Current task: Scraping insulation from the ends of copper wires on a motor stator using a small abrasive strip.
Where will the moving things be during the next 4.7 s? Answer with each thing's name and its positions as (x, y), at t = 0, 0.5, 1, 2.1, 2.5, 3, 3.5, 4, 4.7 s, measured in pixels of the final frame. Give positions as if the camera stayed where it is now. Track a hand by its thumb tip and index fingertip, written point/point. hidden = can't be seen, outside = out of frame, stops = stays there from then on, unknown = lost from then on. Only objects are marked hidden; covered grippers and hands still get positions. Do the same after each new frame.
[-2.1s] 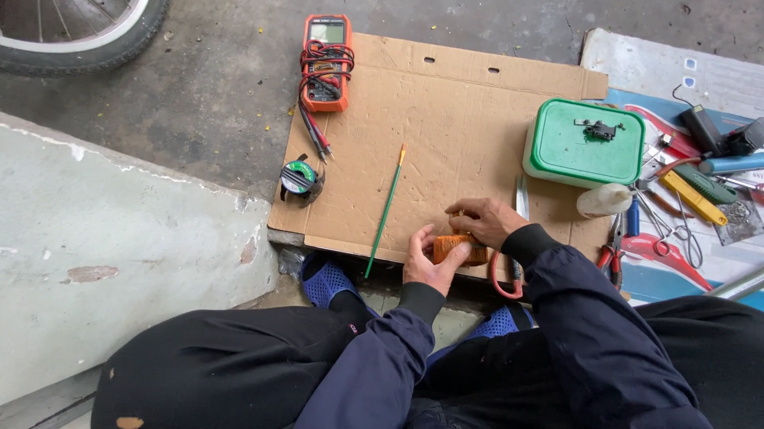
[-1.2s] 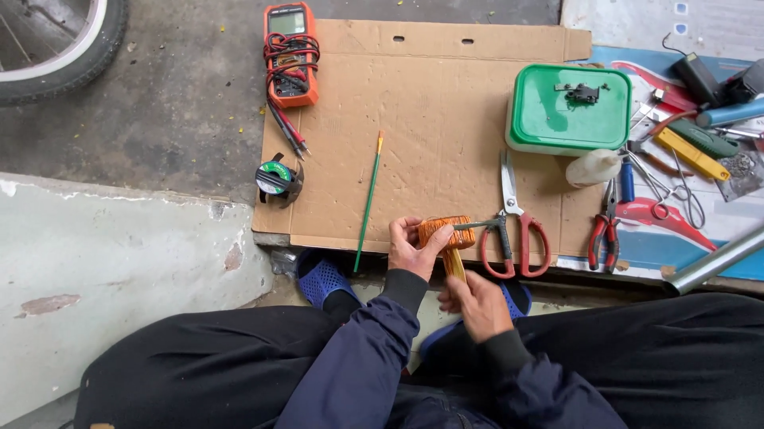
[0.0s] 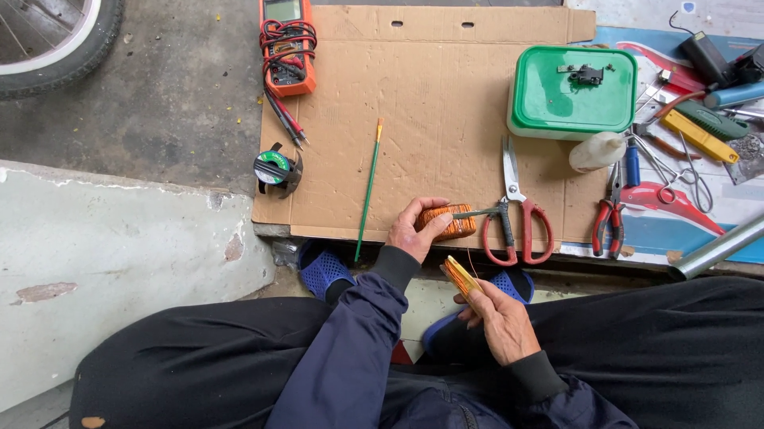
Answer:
yellow shuttle strip with copper wire: (462, 280) (457, 303) (458, 303) (461, 311) (456, 312) (454, 315) (450, 208) (443, 198) (437, 198)
left hand: (447, 220)/(445, 206) (446, 223)/(444, 210) (438, 241)/(444, 211) (449, 252)/(446, 214) (450, 251)/(449, 211) (446, 250)/(448, 211) (454, 246)/(442, 210) (459, 235)/(447, 209) (458, 229)/(450, 210)
right hand: (477, 292)/(464, 278) (472, 313)/(461, 300) (474, 306)/(465, 306) (475, 313)/(468, 296) (471, 309)/(463, 296) (468, 313)/(460, 296) (474, 194)/(466, 209) (463, 185)/(452, 197) (446, 194)/(448, 197)

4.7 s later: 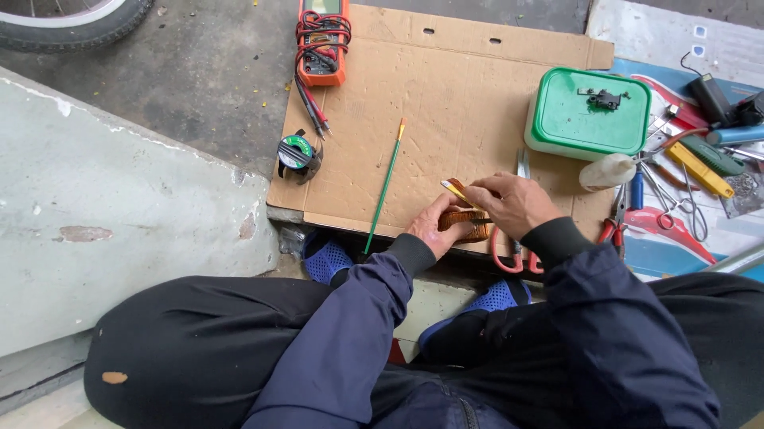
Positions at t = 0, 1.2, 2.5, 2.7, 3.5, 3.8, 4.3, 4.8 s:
yellow shuttle strip with copper wire: (461, 192) (485, 152) (512, 124) (540, 106) (526, 97) (535, 94) (528, 96) (544, 99)
left hand: (476, 226)/(469, 207) (474, 225)/(476, 204) (474, 233)/(473, 212) (475, 236)/(474, 214) (476, 241)/(477, 220) (477, 242)/(479, 220) stops
right hand: (471, 189)/(471, 193) (488, 152)/(497, 113) (511, 120)/(509, 125) (550, 98)/(538, 106) (522, 90)/(524, 93) (544, 83)/(536, 90) (529, 84)/(533, 83) (537, 89)/(542, 92)

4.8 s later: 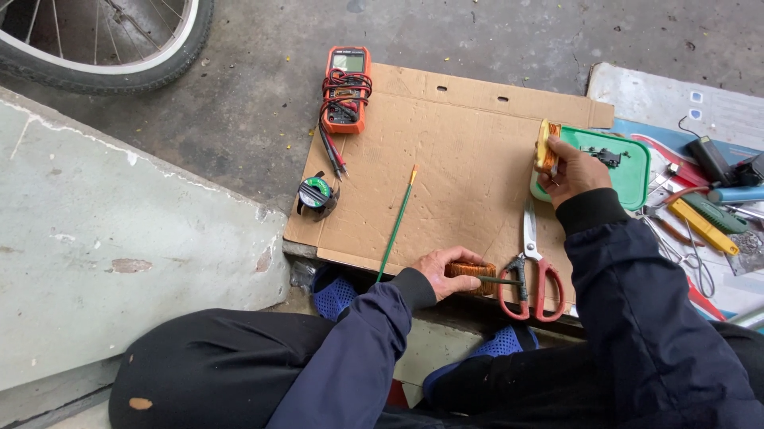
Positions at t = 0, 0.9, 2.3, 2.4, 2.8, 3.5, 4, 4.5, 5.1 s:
yellow shuttle strip with copper wire: (548, 147) (527, 136) (469, 211) (467, 224) (465, 233) (458, 250) (461, 252) (459, 247) (466, 286)
left hand: (481, 286)/(484, 263) (478, 284)/(481, 261) (475, 274)/(462, 241) (474, 274)/(459, 238) (474, 271)/(451, 230) (473, 270)/(448, 226) (476, 276)/(457, 229) (479, 272)/(465, 231) (482, 266)/(472, 241)
right hand: (541, 137)/(546, 139) (526, 124)/(539, 123) (473, 185)/(482, 178) (471, 198)/(480, 187) (465, 235)/(472, 211) (467, 257)/(472, 245) (476, 295)/(486, 290) (467, 279)/(479, 274) (473, 275)/(473, 277)

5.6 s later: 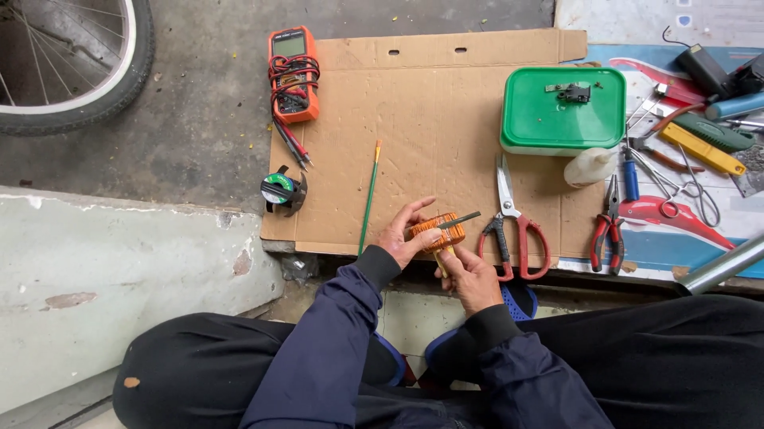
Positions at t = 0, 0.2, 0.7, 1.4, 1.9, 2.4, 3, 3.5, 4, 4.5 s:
copper-wound ring coil (stator): (437, 232) (435, 239) (437, 245) (434, 245) (435, 245) (432, 246) (433, 250) (435, 254) (432, 247) (424, 246)
yellow shuttle strip with copper wire: (444, 259) (446, 265) (449, 274) (438, 279) (435, 288) (433, 286) (437, 293) (438, 309) hidden hidden
left hand: (440, 233)/(432, 200) (443, 238)/(438, 209) (442, 244)/(439, 223) (445, 240)/(443, 223) (445, 241)/(443, 223) (438, 261)/(434, 227) (436, 270)/(436, 230) (438, 271)/(435, 233) (442, 268)/(435, 228) (442, 266)/(433, 228)
right hand: (442, 253)/(443, 244) (443, 256)/(445, 246) (448, 276)/(451, 261) (442, 286)/(440, 269) (442, 287)/(439, 270) (438, 285)/(438, 270) (448, 294)/(447, 285) (448, 304)/(450, 299) (452, 292)/(461, 291) (437, 242)/(449, 242)

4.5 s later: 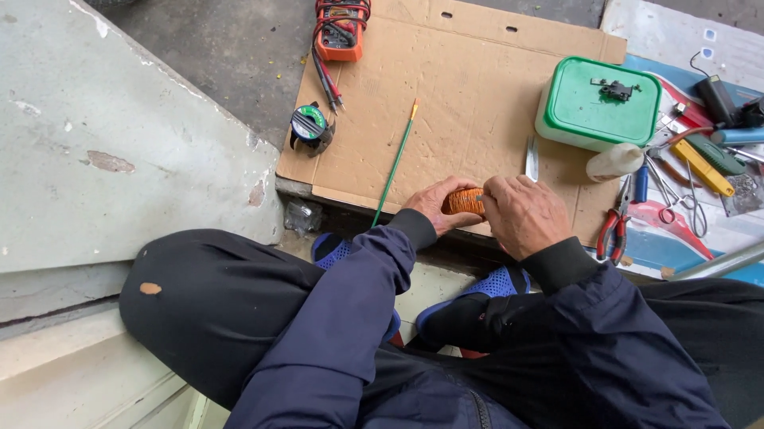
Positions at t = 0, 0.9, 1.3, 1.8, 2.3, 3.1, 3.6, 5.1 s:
yellow shuttle strip with copper wire: hidden (509, 192) (521, 173) (538, 129) (528, 120) (510, 130) (474, 180) (476, 173)
left hand: (482, 223)/(477, 187) (478, 213)/(478, 186) (476, 213)/(477, 186) (472, 207)/(473, 187) (474, 200)/(472, 184) (474, 200)/(473, 185) (478, 203)/(477, 190) (480, 205)/(460, 180)
right hand: (486, 197)/(497, 200) (503, 209)/(500, 170) (525, 187)/(512, 167) (517, 143)/(518, 130) (509, 111)/(535, 98) (518, 123)/(528, 129) (484, 188)/(477, 168) (463, 179)/(471, 152)

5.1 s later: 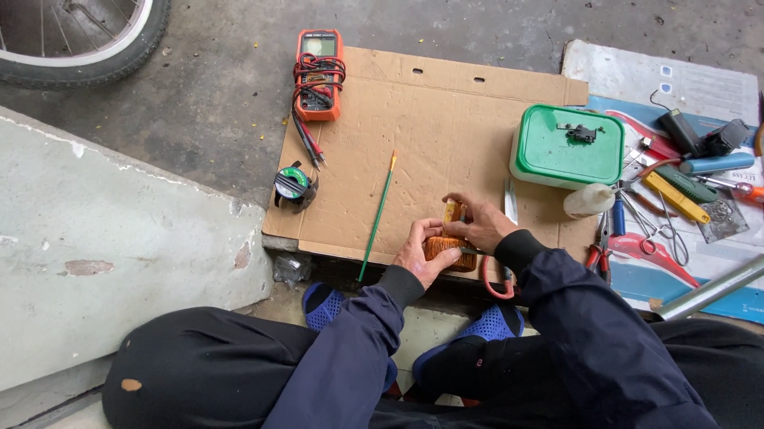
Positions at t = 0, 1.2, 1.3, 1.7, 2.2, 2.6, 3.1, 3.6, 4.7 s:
yellow shuttle strip with copper wire: (455, 217) (446, 252) (448, 258) (453, 280) (463, 293) (454, 304) (462, 312) (481, 317) (481, 320)
left hand: (459, 251)/(440, 224) (461, 249)/(436, 224) (461, 249)/(435, 223) (461, 251)/(446, 232) (462, 248)/(451, 230) (465, 246)/(453, 226) (458, 248)/(452, 231) (457, 254)/(450, 236) (454, 272)/(447, 233)
right hand: (442, 225)/(449, 196) (451, 267)/(448, 272) (452, 270)/(449, 275) (456, 286)/(452, 293) (457, 298)/(457, 312) (452, 311)/(453, 330) (466, 323)/(460, 331) (482, 335)/(474, 334) (472, 327)/(473, 334)

